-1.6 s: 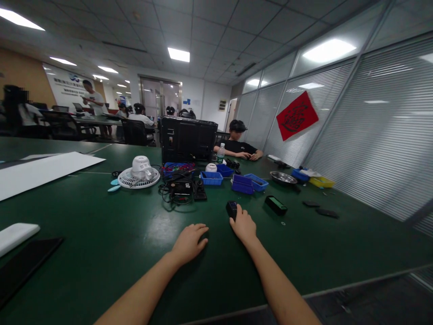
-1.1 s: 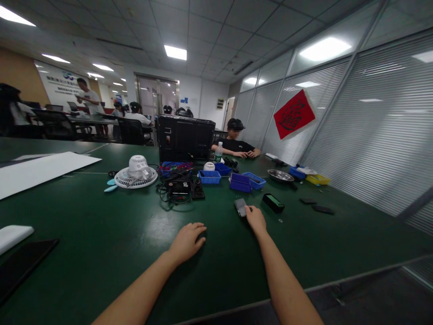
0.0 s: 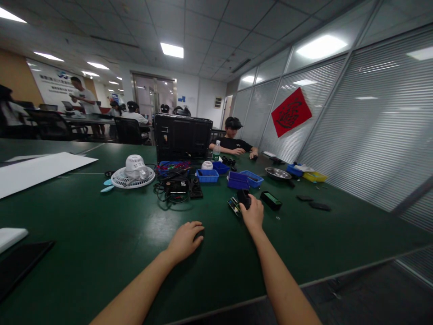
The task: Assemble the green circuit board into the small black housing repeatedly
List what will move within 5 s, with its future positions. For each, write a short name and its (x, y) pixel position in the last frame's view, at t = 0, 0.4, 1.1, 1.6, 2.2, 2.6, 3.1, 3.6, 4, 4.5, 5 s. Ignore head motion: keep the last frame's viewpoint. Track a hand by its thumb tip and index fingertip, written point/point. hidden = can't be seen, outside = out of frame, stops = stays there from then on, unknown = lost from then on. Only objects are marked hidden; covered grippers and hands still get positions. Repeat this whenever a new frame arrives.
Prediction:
small black housing: (244, 200) (244, 198) (214, 212) (208, 216) (209, 216) (209, 216) (209, 216) (209, 216) (210, 216) (213, 218) (214, 224)
green circuit board: (235, 207) (235, 207) (235, 207) (240, 206) (233, 211) (233, 209) (236, 210) (230, 209) (230, 209) (226, 210) (230, 199)
right hand: (243, 203)/(249, 195) (250, 197)/(248, 195) (220, 211)/(217, 211) (247, 202)/(248, 200) (239, 204)/(243, 204) (232, 212)/(236, 212) (239, 205)/(243, 206) (230, 211)/(234, 205) (230, 212)/(235, 209) (226, 214)/(228, 210) (231, 203)/(233, 200)

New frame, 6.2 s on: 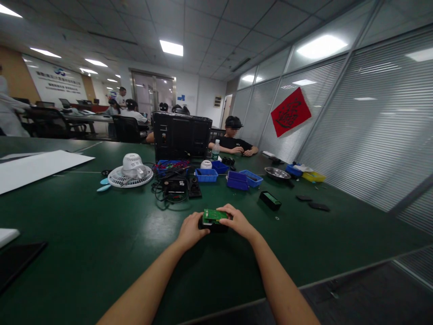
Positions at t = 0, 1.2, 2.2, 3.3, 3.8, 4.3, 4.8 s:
small black housing: (214, 226) (214, 226) (214, 217) (187, 215) (172, 218) (121, 221) (101, 224)
green circuit board: (215, 217) (215, 219) (215, 214) (187, 212) (172, 216) (120, 219) (100, 220)
left hand: (207, 232)/(205, 215) (207, 232)/(206, 216) (200, 222)/(200, 212) (194, 214)/(182, 206) (177, 222)/(166, 208) (127, 221)/(111, 211) (110, 218)/(81, 214)
right hand: (220, 220)/(216, 211) (219, 224)/(215, 213) (216, 222)/(217, 211) (193, 217)/(187, 214) (193, 222)/(189, 218) (193, 223)/(190, 219) (199, 217)/(195, 216)

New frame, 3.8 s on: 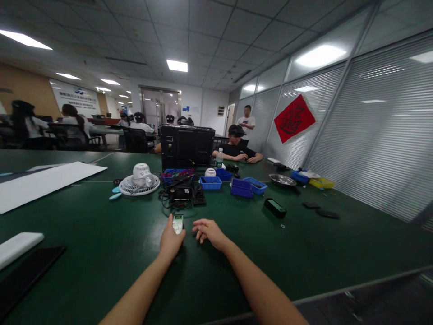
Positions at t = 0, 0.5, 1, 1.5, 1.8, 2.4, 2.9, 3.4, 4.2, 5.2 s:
small black housing: (178, 225) (131, 228) (113, 230) (113, 228) (115, 227) (131, 226) (147, 228) (178, 228) (209, 222) (229, 217)
green circuit board: (178, 223) (130, 225) (113, 226) (111, 226) (114, 225) (130, 224) (146, 225) (178, 226) (209, 220) (230, 215)
left hand: (182, 229)/(172, 215) (137, 227)/(122, 218) (122, 224)/(96, 220) (117, 229)/(96, 219) (120, 228)/(100, 218) (133, 229)/(119, 215) (147, 233)/(136, 215) (180, 237)/(171, 219) (193, 230)/(189, 217) (193, 230)/(188, 215)
right hand: (197, 229)/(194, 225) (198, 229)/(194, 226) (203, 224)/(200, 223) (216, 216)/(213, 214) (218, 215)/(214, 213) (217, 216)/(213, 214) (217, 216)/(213, 214) (216, 217)/(212, 215) (205, 225)/(212, 213) (227, 221)/(234, 210)

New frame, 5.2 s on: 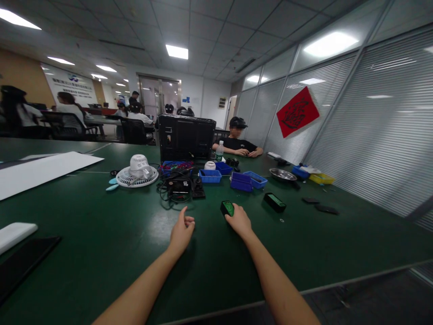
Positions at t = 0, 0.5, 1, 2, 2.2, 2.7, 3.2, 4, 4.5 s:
small black housing: (228, 210) (233, 210) (235, 208) (245, 211) stops
green circuit board: (229, 209) hidden hidden hidden hidden hidden hidden (246, 207) (246, 206)
right hand: (226, 215)/(233, 203) (235, 207)/(237, 206) (235, 210)/(241, 203) (250, 202)/(247, 208) (253, 200)/(249, 207) (244, 204)/(247, 205) (246, 205)/(248, 206) (250, 206)/(250, 207) (242, 209)/(249, 208)

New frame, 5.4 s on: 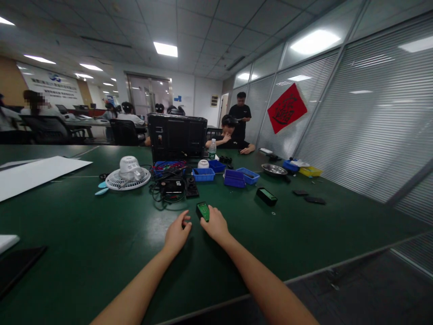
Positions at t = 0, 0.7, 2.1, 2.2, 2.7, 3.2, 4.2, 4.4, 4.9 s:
small black housing: (203, 213) (232, 203) (228, 198) (227, 201) (221, 204) (218, 209) (211, 215) stops
green circuit board: (204, 211) hidden (243, 202) (243, 202) (243, 202) (243, 202) (232, 202) (230, 205) (222, 205)
left hand: (189, 223)/(188, 211) (189, 224)/(188, 213) (189, 224)/(188, 213) (189, 224)/(188, 213) (188, 224)/(188, 213) (190, 225)/(190, 212) (210, 228)/(215, 222) stops
right hand: (203, 217)/(209, 205) (231, 205)/(238, 198) (226, 204)/(232, 194) (227, 206)/(232, 196) (219, 207)/(222, 198) (219, 207)/(221, 206) (232, 202)/(239, 200) (233, 202)/(238, 204) (221, 210)/(226, 202)

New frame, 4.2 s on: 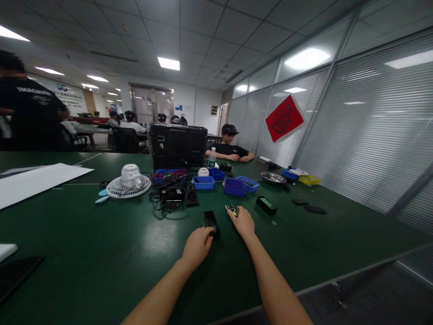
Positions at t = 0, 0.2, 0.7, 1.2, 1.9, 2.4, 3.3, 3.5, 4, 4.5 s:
green circuit board: (232, 211) (230, 214) (222, 214) (224, 206) (214, 217) (211, 218) stops
left hand: (210, 238)/(214, 231) (209, 237)/(214, 230) (208, 237)/(213, 228) (209, 238)/(212, 225) (209, 238)/(209, 223) (205, 237)/(209, 228) (208, 237)/(208, 223) (208, 237)/(208, 223) (208, 238)/(208, 223) (208, 238)/(209, 226)
right hand: (231, 211)/(239, 209) (233, 211)/(238, 213) (220, 219)/(226, 211) (225, 210)/(229, 204) (211, 220)/(214, 214) (208, 222)/(214, 219) (210, 220)/(215, 224) (210, 220)/(215, 224) (210, 220)/(216, 223) (209, 219)/(213, 220)

